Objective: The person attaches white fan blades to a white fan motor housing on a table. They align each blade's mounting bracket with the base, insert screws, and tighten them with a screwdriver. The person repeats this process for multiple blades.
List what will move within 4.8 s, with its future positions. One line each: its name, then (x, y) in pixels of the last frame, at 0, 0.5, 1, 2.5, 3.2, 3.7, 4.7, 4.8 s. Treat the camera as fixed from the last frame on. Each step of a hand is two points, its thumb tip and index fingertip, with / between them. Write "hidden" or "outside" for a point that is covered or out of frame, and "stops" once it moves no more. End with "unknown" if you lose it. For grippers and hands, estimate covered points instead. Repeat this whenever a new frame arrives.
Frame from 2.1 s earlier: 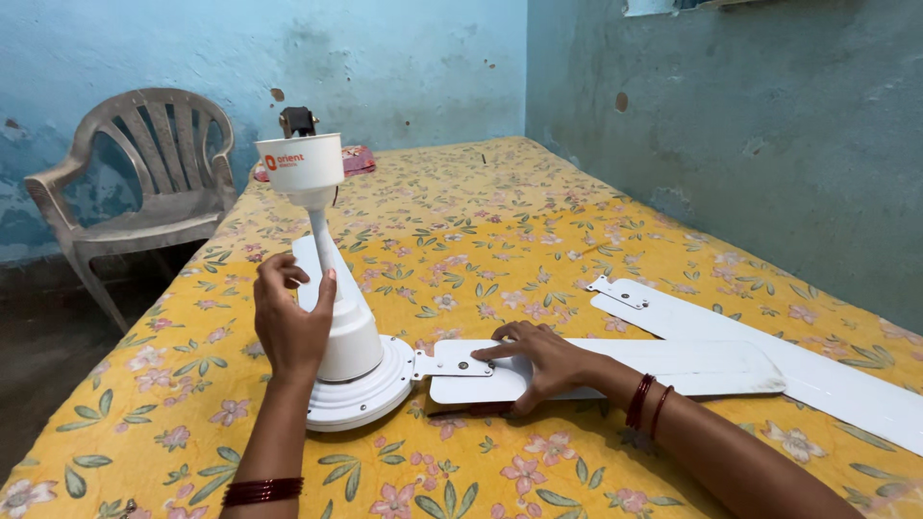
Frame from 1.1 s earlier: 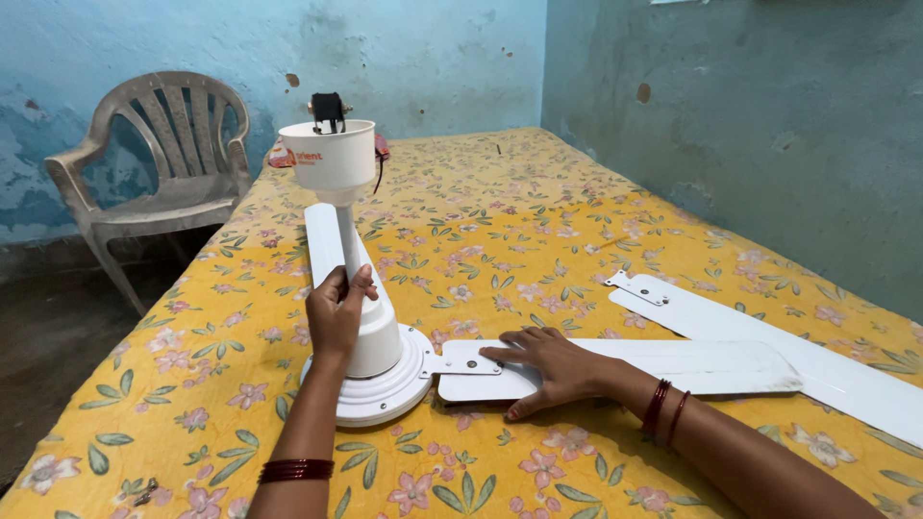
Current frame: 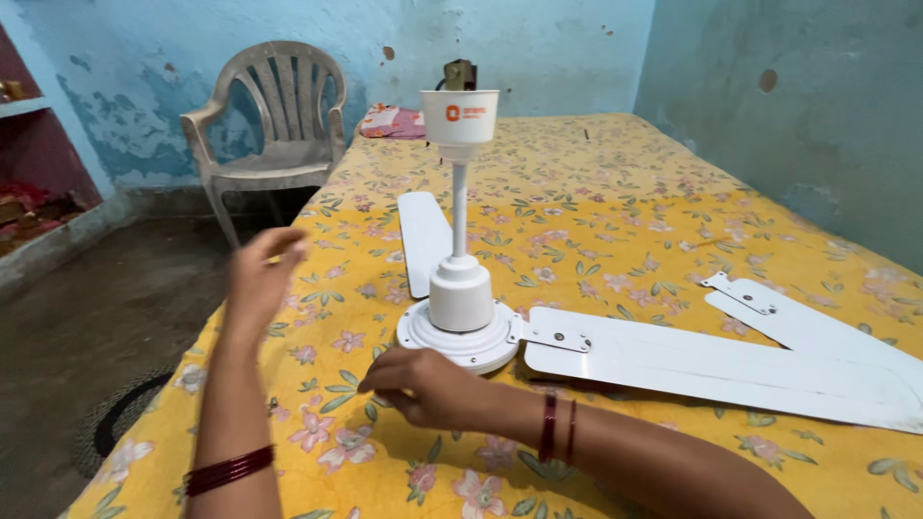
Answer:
white fan blade with bracket: (707, 362) (707, 362) (707, 362) (719, 367) (726, 366) (726, 361) stops
left hand: (307, 247)/(305, 233) (274, 359)/(275, 366) (383, 356)/(392, 353) (555, 363)/(550, 361) (512, 317)/(505, 302) (548, 361)/(540, 355) (517, 381)/(539, 350) (517, 381)/(539, 348)
right hand: (378, 398)/(361, 391) (286, 475)/(246, 465) (401, 397)/(388, 386) (526, 309)/(520, 302) (523, 300)/(513, 292) (522, 305)/(516, 299) (518, 313)/(513, 306) (518, 313)/(513, 306)

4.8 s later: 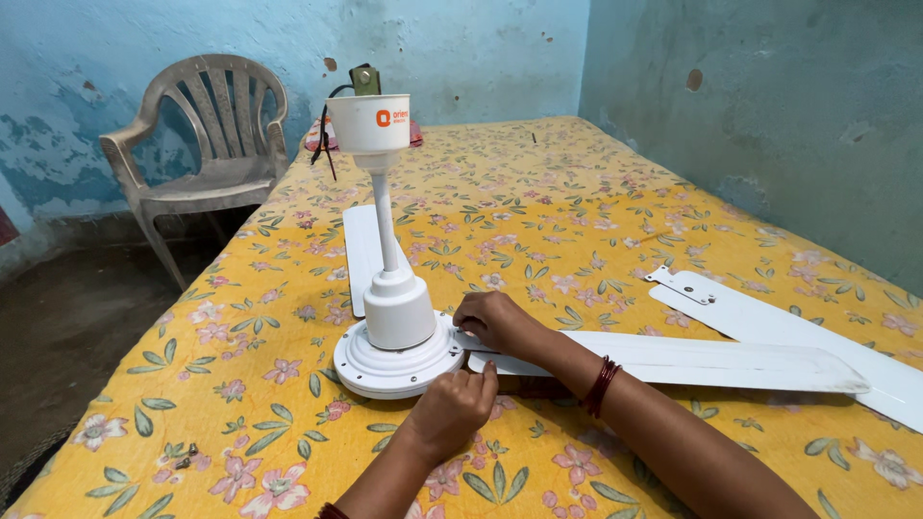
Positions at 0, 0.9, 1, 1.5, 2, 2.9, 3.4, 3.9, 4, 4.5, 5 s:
left hand: (466, 400)/(486, 364) (474, 383)/(484, 355) (474, 381)/(485, 354) (478, 382)/(482, 362) (472, 396)/(483, 364) (531, 417)/(505, 354) (529, 413)/(509, 363) (525, 410)/(513, 372) (524, 409)/(513, 372) (523, 404)/(508, 368) (507, 385)/(499, 381)

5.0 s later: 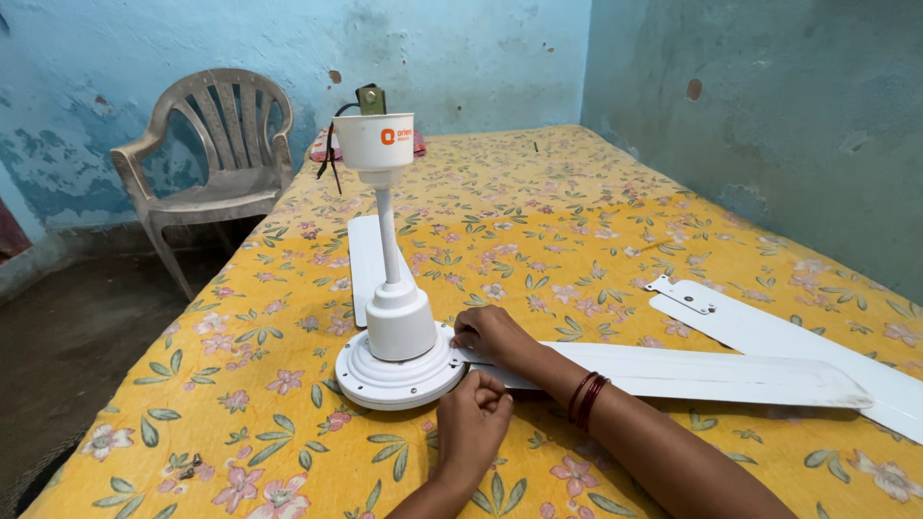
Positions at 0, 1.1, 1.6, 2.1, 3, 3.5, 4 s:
left hand: (508, 397)/(501, 393) (504, 401)/(511, 374) stops

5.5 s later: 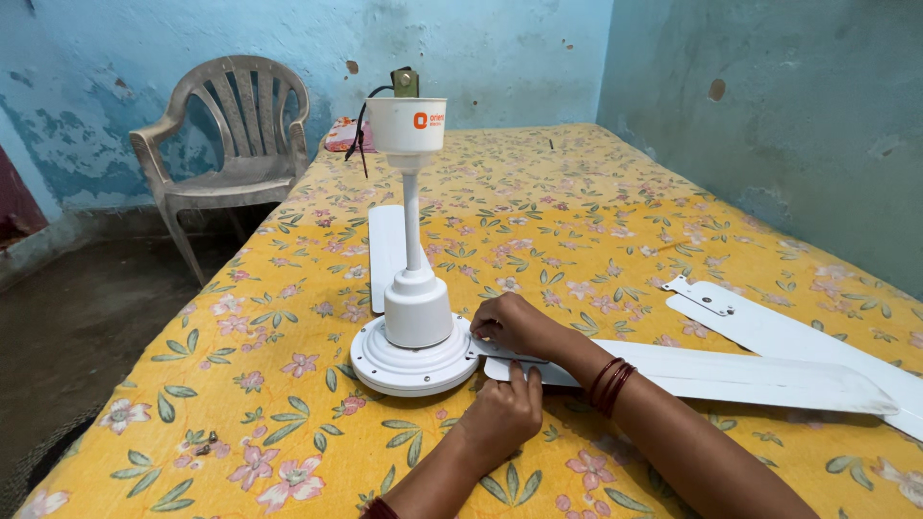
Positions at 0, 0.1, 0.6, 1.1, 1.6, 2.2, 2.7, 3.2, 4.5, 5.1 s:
small metal screw: (441, 415) (441, 415) (441, 415) (441, 415) (441, 415) (441, 415) (441, 415) hidden (480, 351) (483, 352)
left hand: (516, 398)/(527, 369) (518, 397)/(528, 370) (501, 405)/(510, 373) (474, 365)/(465, 359) (408, 394)/(385, 312) (425, 401)/(390, 325) (425, 402)/(390, 325) (428, 400)/(396, 325) (428, 401)/(392, 325) (432, 401)/(396, 347)
right hand: (482, 334)/(476, 330) (482, 335)/(475, 331) (479, 336)/(475, 331) (503, 335)/(498, 304) (569, 410)/(536, 341) (575, 400)/(537, 345) (550, 388)/(527, 324) (473, 427)/(453, 420) (483, 352)/(473, 346) (483, 351)/(473, 343)

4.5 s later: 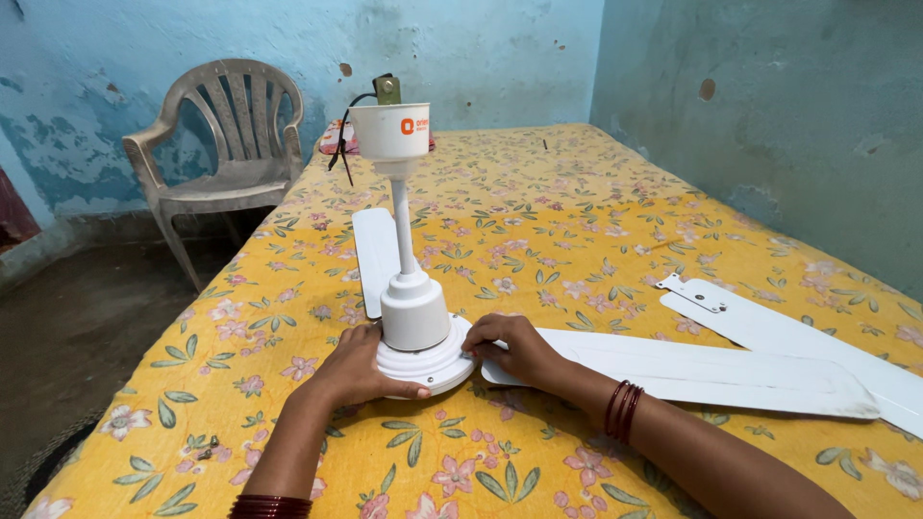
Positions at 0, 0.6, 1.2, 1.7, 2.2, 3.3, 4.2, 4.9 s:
left hand: (423, 402)/(387, 327) (427, 403)/(391, 349) (482, 389)/(448, 375) (483, 379)/(444, 375) (479, 376)/(443, 377) (481, 378)/(444, 376) (481, 378)/(446, 372) (482, 378)/(447, 368)

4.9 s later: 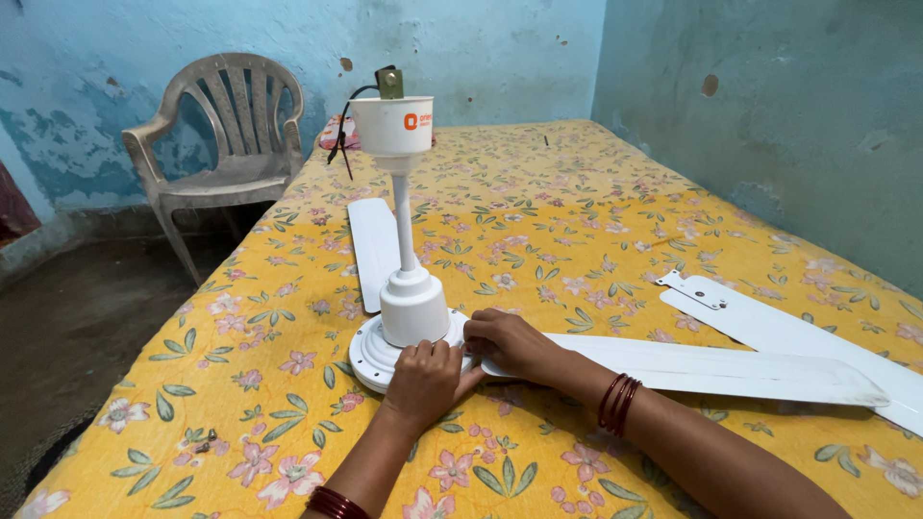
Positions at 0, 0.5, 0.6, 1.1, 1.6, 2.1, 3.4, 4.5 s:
left hand: (482, 373)/(446, 363) (484, 372)/(456, 346) (482, 372)/(458, 344) (481, 370)/(463, 338) (473, 369)/(457, 336) (472, 377)/(467, 327) stops
right hand: (470, 351)/(473, 343) (505, 364)/(495, 307) (533, 387)/(503, 314) (554, 395)/(501, 331) (550, 400)/(501, 334) (547, 408)/(498, 330) (491, 408)/(482, 400) (504, 381)/(509, 341)

